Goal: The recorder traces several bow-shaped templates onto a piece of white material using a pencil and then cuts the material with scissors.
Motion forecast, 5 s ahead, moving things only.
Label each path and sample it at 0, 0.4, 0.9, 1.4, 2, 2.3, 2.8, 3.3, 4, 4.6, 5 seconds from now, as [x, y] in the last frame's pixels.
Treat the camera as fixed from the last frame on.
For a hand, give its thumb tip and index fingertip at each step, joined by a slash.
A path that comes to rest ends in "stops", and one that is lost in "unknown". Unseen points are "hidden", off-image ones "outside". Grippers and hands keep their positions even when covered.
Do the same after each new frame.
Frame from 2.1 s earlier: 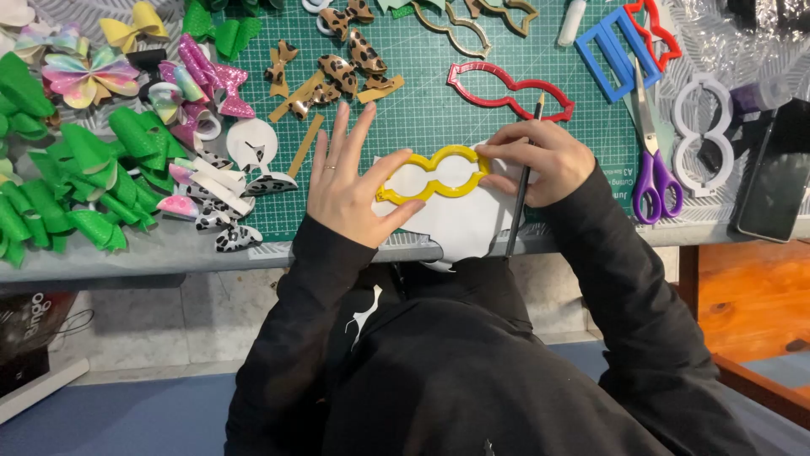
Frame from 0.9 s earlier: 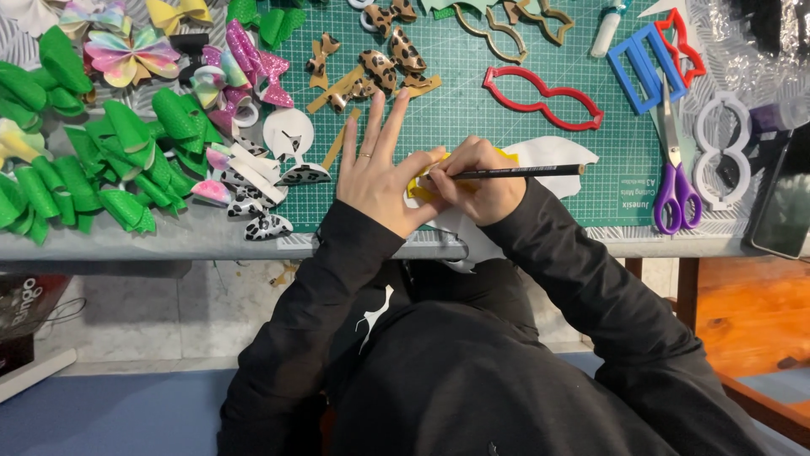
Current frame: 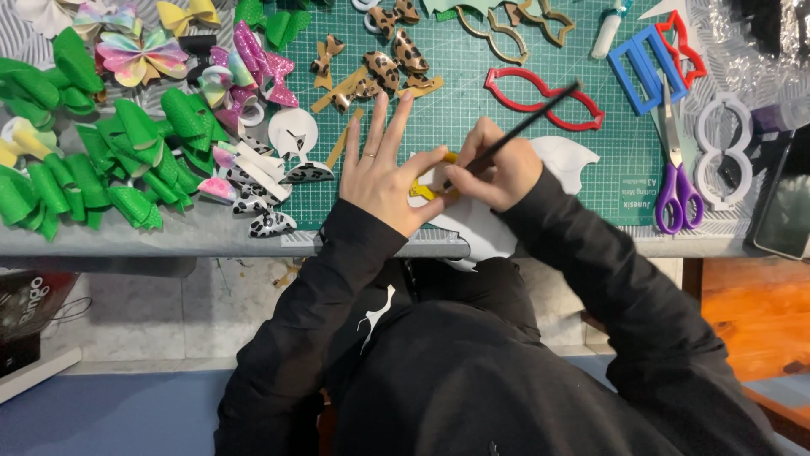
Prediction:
black pencil: [511, 137] [516, 97] [522, 94] [516, 139] [516, 165] [539, 181] [549, 172] [542, 201] [537, 191] [561, 150] [560, 150]
left hand: [446, 201]/[439, 158] [450, 202]/[437, 157] [449, 201]/[437, 156] [441, 204]/[439, 157] [443, 204]/[438, 157] [447, 201]/[439, 157] [447, 201]/[437, 158] [446, 203]/[436, 159] [482, 202]/[479, 150] [474, 196]/[483, 150] [476, 195]/[482, 150]
right hand: [451, 177]/[471, 162] [465, 157]/[484, 144] [473, 150]/[489, 140] [449, 163]/[470, 153] [450, 162]/[476, 156] [465, 169]/[491, 166] [476, 164]/[501, 162] [498, 180]/[504, 143] [496, 184]/[501, 147] [494, 156]/[519, 147] [491, 156]/[517, 149]

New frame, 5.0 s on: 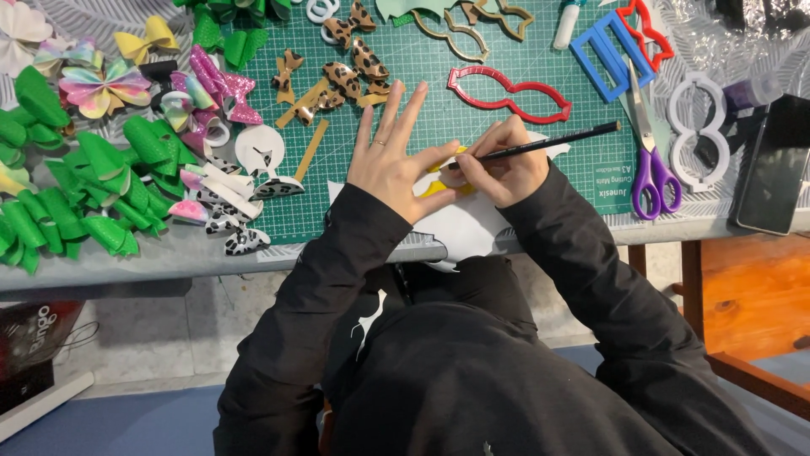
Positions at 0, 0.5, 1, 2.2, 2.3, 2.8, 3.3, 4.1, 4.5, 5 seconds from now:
yellow bow template: [437, 175] [435, 175] [436, 173] [435, 176] [435, 175] [432, 177] [381, 74] [398, 59] stops
long red bow template: [509, 95] [509, 95] [509, 95] [509, 95] [509, 95] [509, 95] [509, 95] [570, 98] [481, 177] [478, 173]
black pencil: [532, 147] [552, 174] [554, 160] [534, 90] [536, 88] [611, 115] [581, 155] [643, 164] [579, 182] [568, 180]
white material piece: [461, 208] [461, 208] [461, 208] [461, 208] [461, 208] [461, 208] [461, 208] [458, 189] [450, 204] [448, 198]
left hand: [454, 198]/[454, 153] [459, 197]/[452, 154] [459, 197]/[452, 151] [459, 199]/[450, 148] [458, 197]/[450, 148] [457, 207]/[448, 153] [401, 101]/[388, 46] [462, 246]/[458, 191] [449, 243]/[403, 141] [423, 223]/[417, 171]
right hand: [464, 159]/[489, 150] [483, 159]/[509, 157] [491, 161]/[515, 158] [480, 150]/[498, 133] [481, 147]/[501, 131] [530, 131]/[549, 120] [601, 108]/[591, 72] [616, 128]/[641, 106] [540, 174]/[558, 156] [530, 173]/[548, 154]

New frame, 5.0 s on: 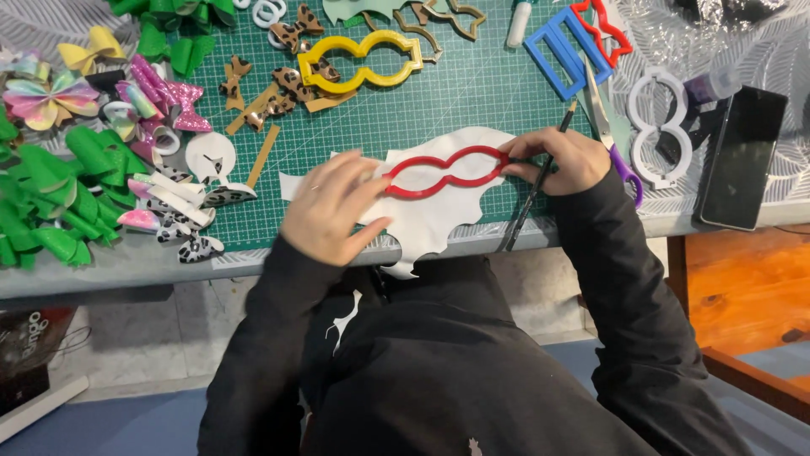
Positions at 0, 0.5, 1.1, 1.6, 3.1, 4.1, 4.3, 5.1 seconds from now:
long red bow template: [447, 172] [445, 143] [455, 157] stops
white material piece: [418, 199] [407, 174] [423, 167] stops
left hand: [395, 224]/[385, 173] [344, 186]/[350, 163] [434, 185]/[420, 142] [434, 188]/[418, 149] stops
right hand: [505, 170]/[521, 150] [505, 146]/[525, 130] [512, 158]/[534, 137] [515, 159]/[534, 135] [511, 160]/[526, 136] stops

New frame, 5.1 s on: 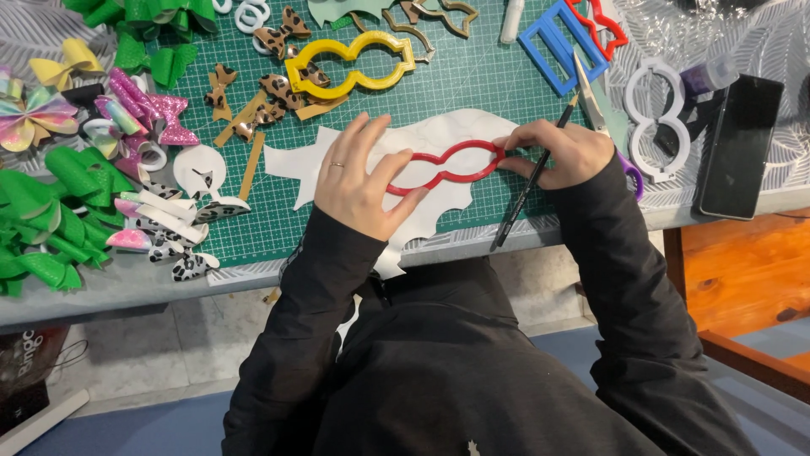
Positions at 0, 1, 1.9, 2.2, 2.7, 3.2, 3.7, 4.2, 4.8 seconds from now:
black pencil: [538, 170] [482, 161] [483, 139] [505, 98] [520, 88] [515, 120] [484, 150] [513, 170] [539, 164]
right hand: [502, 164]/[517, 141] [415, 171]/[439, 161] [422, 167]/[446, 157] [449, 152]/[470, 135] [463, 136]/[484, 122] [442, 147]/[467, 134] [420, 166]/[440, 158] [442, 162]/[453, 164] [468, 154]/[491, 152]

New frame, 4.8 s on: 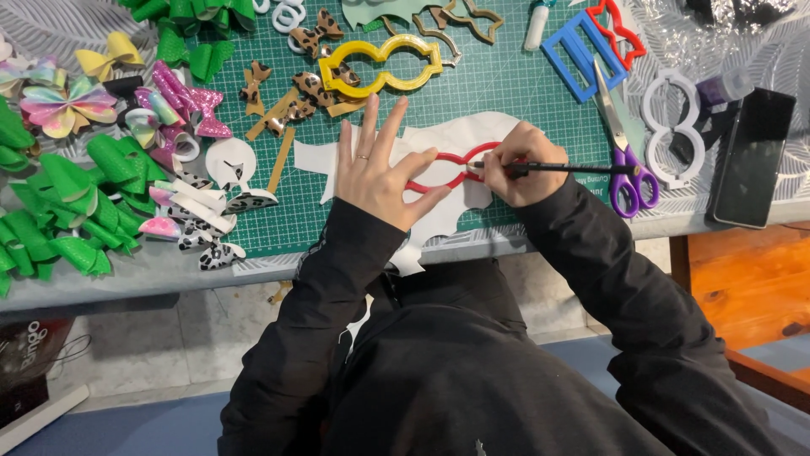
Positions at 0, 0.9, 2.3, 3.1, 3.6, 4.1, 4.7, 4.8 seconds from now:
black pencil: [554, 167] [528, 177] [557, 157] [597, 160] [564, 146] [578, 122] [595, 107] [583, 149]
left hand: [447, 194]/[430, 161] [477, 195]/[477, 147] [480, 181]/[481, 151] [483, 187]/[481, 150] stops
right hand: [485, 156]/[508, 154] [493, 181]/[499, 145] [486, 162]/[516, 153] [525, 153]/[554, 151] [490, 159]/[516, 151] [503, 160]/[525, 146] [525, 140]/[546, 126] [548, 128]/[539, 121]

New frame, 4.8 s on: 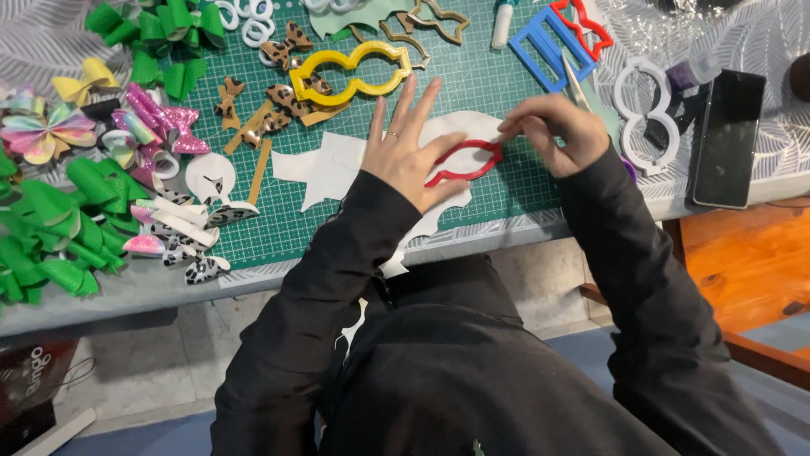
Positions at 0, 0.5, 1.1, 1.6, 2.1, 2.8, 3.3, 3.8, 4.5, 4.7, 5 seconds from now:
long red bow template: [443, 166] [469, 135] [421, 195] [427, 195] [427, 194] [423, 193] [423, 195] [424, 194] [500, 150] [436, 178] [396, 191]
black pencil: [561, 139] [554, 187] [515, 200] [519, 204] [520, 205] [517, 208] [517, 210] [516, 211] [592, 200] [536, 205] [490, 215]
white material piece: [409, 171] [409, 171] [409, 171] [409, 171] [409, 171] [409, 171] [409, 171] [409, 171] [410, 175] [434, 163] [432, 160]
left hand: [464, 184]/[458, 143] [345, 245]/[321, 198] [395, 223]/[363, 173] [399, 220]/[381, 181] [396, 216]/[378, 178] [394, 215]/[376, 176] [395, 218]/[378, 178] [394, 217]/[377, 178] [417, 266]/[404, 233] [447, 263]/[435, 222] [388, 238]/[373, 214]
right hand: [525, 120]/[516, 114] [528, 141]/[536, 115] [479, 198]/[483, 168] [484, 201]/[488, 172] [483, 205]/[486, 176] [480, 205]/[483, 177] [481, 207]/[484, 180] [480, 203]/[484, 177] [550, 174]/[571, 154] [495, 191]/[506, 167] [458, 197]/[460, 171]

